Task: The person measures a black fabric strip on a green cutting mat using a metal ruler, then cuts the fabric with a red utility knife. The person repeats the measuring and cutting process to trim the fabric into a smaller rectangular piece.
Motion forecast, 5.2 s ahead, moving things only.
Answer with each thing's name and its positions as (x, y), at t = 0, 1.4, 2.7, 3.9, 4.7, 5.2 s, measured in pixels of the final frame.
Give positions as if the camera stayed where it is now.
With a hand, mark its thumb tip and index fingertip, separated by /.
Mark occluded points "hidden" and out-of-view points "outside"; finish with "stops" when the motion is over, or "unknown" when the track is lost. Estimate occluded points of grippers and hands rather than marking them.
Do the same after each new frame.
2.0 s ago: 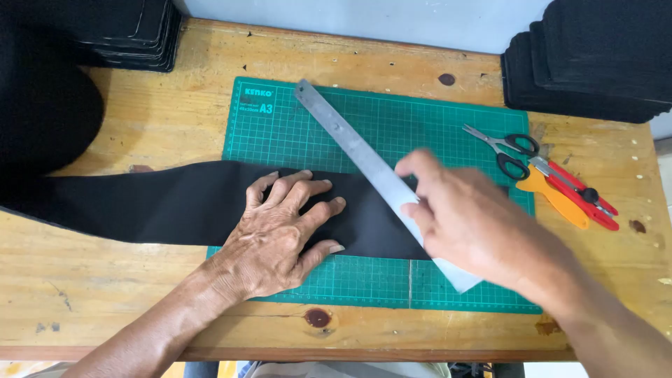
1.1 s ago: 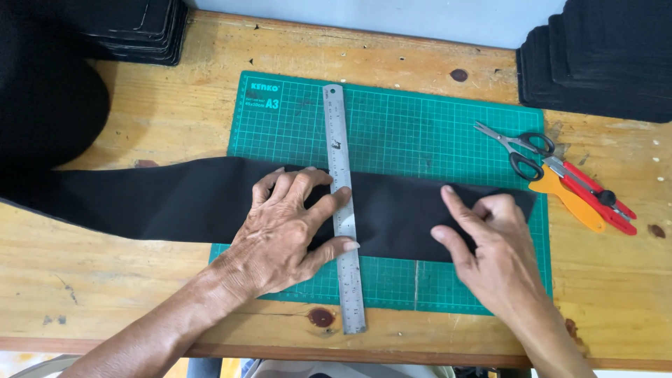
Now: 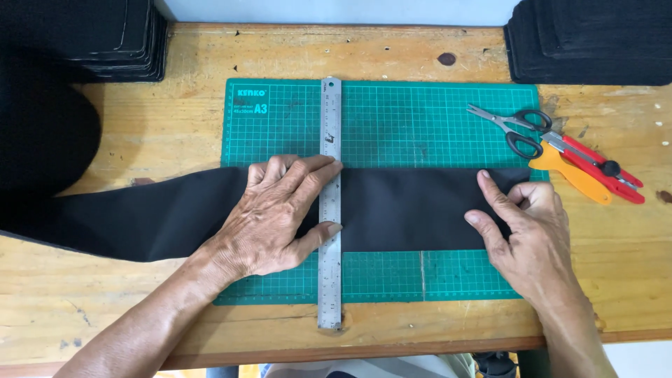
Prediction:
left hand: (336, 228)/(339, 168) (330, 226)/(337, 162) (331, 251)/(333, 163) stops

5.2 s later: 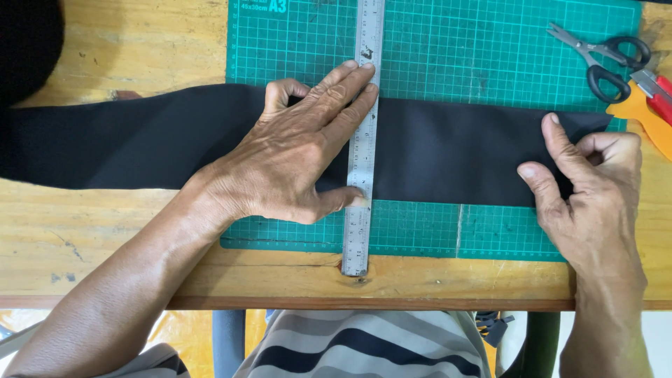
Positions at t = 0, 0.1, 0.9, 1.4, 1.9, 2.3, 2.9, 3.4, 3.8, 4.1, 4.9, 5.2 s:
left hand: (357, 198)/(374, 85) (358, 198)/(375, 86) (361, 199)/(377, 82) (360, 200)/(378, 84) (359, 197)/(377, 86) (359, 198)/(377, 85) (362, 199)/(379, 84) (359, 195)/(381, 86) (363, 188)/(382, 87) (360, 193)/(372, 110) (363, 191)/(378, 119) (362, 191)/(379, 118)
right hand: (523, 164)/(551, 119) (523, 163)/(549, 120) (522, 165)/(548, 120) (523, 164)/(549, 121) (524, 164)/(550, 121) (525, 162)/(552, 119) (414, 256)/(426, 207) (346, 271)/(356, 210) (349, 271)/(357, 214) (354, 271)/(359, 215) (363, 272)/(366, 216) (659, 135)/(662, 97)

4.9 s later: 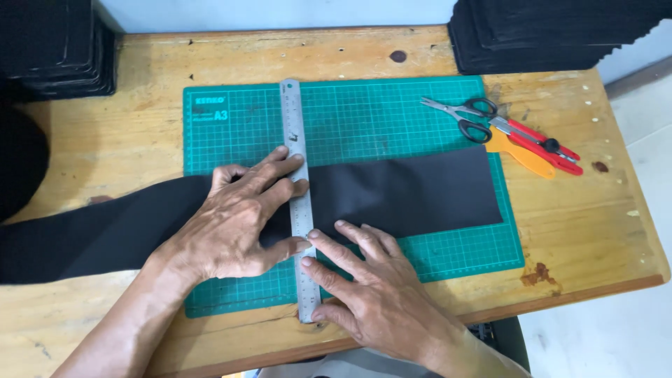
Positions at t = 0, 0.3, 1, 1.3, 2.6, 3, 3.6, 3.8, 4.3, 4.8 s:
red utility knife: (539, 145) (539, 145) (576, 123) (503, 221) (330, 205) (317, 207) (316, 208) (317, 210) (323, 226) (325, 251)
left hand: (303, 245)/(306, 187) (303, 245)/(307, 186) (303, 250)/(305, 196) (305, 248)/(302, 195) (307, 253)/(298, 199) (303, 248)/(298, 200) (303, 247)/(296, 204) (303, 246)/(300, 200) stops
right hand: (309, 313)/(305, 265) (496, 166)/(487, 142) (578, 140)/(580, 156) (494, 223)/(517, 163) (316, 223)/(321, 174) (304, 230)/(315, 171) (307, 236)/(311, 171) (309, 238)/(312, 171) (314, 253)/(315, 187) (315, 279)/(313, 210)

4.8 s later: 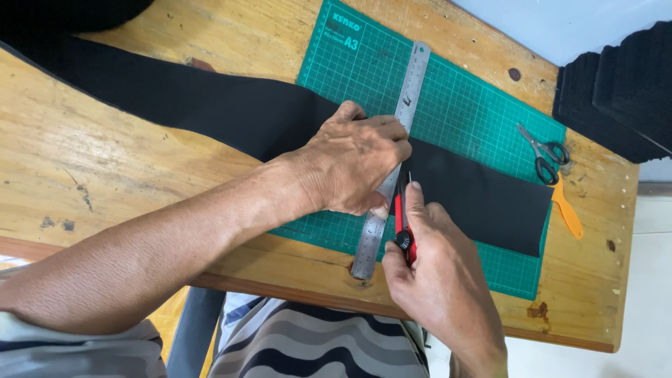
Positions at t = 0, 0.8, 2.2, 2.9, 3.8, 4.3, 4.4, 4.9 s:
metal ruler: (392, 172) (392, 170) (385, 167) (386, 169) (389, 167) (388, 168) (389, 168) (378, 167)
red utility knife: (403, 223) (396, 256) (435, 177) (408, 183) (404, 224) (391, 265) (390, 271) (594, 227)
right hand: (391, 244)/(414, 181) (384, 284)/(402, 214) (419, 199)/(443, 145) (396, 200)/(424, 143) (395, 247)/(412, 187) (380, 299)/(402, 227) (377, 309)/(399, 234) (547, 228)/(570, 249)

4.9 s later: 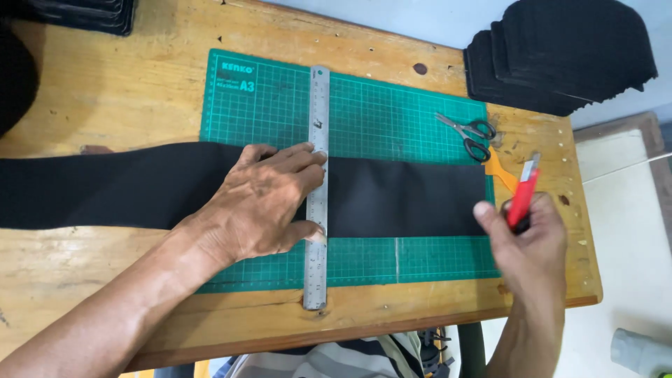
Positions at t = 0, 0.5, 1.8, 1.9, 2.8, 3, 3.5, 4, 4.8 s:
metal ruler: (318, 189) (315, 189) (298, 132) (301, 127) (301, 127) (301, 127) (301, 127) (285, 124) (282, 125)
red utility knife: (523, 194) (513, 223) (529, 211) (528, 211) (517, 216) (507, 222) (454, 239) (495, 170) (521, 191)
long black fabric strip: (168, 187) (168, 187) (126, 186) (116, 187) (84, 138) (106, 130) (91, 105) stops
rectangular black fabric piece: (405, 198) (414, 207) (429, 194) (429, 192) (419, 188) (407, 187) (376, 158) (383, 160) (383, 160)
left hand: (314, 238)/(316, 188) (313, 236)/(315, 187) (308, 236)/(290, 161) (305, 214)/(286, 186) (59, 49)/outside (27, 1)/outside (317, 106)/(287, 113) (308, 123)/(292, 77) (298, 124)/(289, 82)
right hand: (484, 206)/(509, 221) (478, 221)/(502, 229) (497, 209)/(509, 211) (496, 209)/(509, 212) (488, 215)/(490, 205) (478, 226)/(475, 209) (429, 252)/(415, 222) (489, 181)/(499, 156) (432, 179)/(440, 157)

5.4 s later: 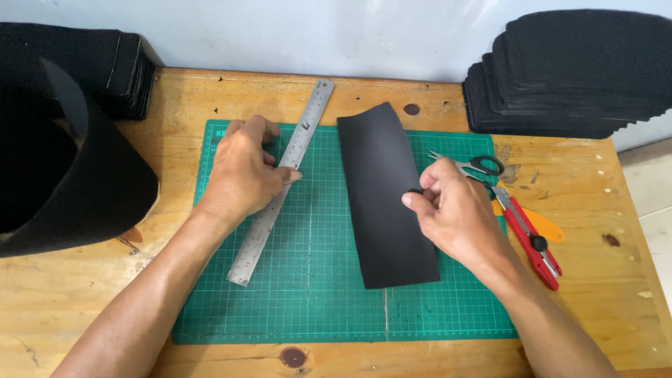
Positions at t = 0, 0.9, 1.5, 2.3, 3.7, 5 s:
metal ruler: (284, 178) (282, 182) (277, 175) (317, 181) (282, 195) (295, 234)
rectangular black fabric piece: (386, 197) (393, 195) (394, 195) (394, 193) (384, 157) (382, 155)
left hand: (291, 179)/(273, 137) (286, 146)/(276, 126) (310, 113)/(284, 97) (270, 164)/(225, 133) (344, 199)/(351, 201) (332, 243)/(356, 220)
right hand: (410, 198)/(423, 189) (415, 198)/(426, 180) (415, 203)/(429, 177) (391, 224)/(376, 216) (415, 185)/(415, 163) (410, 204)/(403, 174)

